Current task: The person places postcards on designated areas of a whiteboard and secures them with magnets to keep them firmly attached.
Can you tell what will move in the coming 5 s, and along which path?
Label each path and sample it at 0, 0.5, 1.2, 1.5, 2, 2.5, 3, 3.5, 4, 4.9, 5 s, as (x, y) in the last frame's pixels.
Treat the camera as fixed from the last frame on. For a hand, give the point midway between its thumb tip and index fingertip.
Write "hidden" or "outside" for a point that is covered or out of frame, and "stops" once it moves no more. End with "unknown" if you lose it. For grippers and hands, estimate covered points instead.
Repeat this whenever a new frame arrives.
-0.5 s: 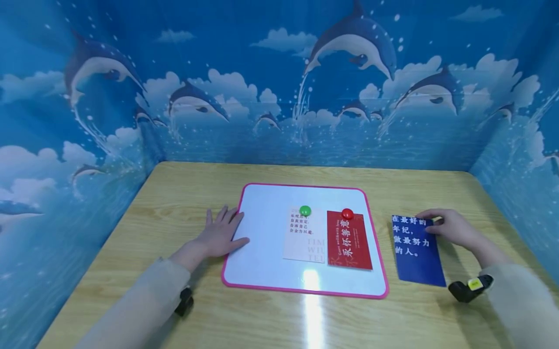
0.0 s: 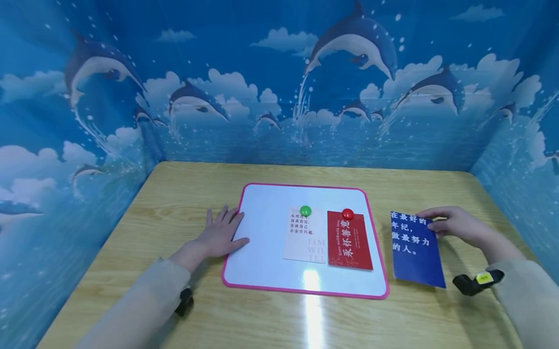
blue postcard with white text: (417, 248) (386, 236) (324, 226) (302, 223) (278, 224) (268, 226) (262, 229) stops
right hand: (422, 221) (392, 209) (331, 200) (311, 197) (289, 198) (280, 200) (278, 194) (297, 189) (318, 192) (363, 197) (370, 198)

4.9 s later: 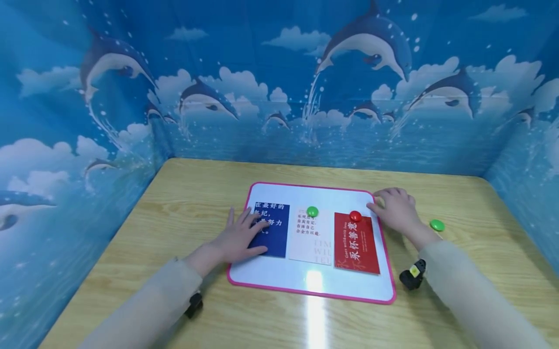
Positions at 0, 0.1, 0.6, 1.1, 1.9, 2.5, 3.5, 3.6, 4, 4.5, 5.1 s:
round green magnet: (437, 225) (437, 225) (437, 225) (437, 225) (434, 223) (411, 210) (308, 192) (299, 193) (278, 197) (275, 203) (273, 206)
right hand: (372, 200) (379, 201) (406, 206) (426, 213) (431, 222) (409, 210) (305, 194) (296, 194) (274, 198) (271, 205) (269, 207)

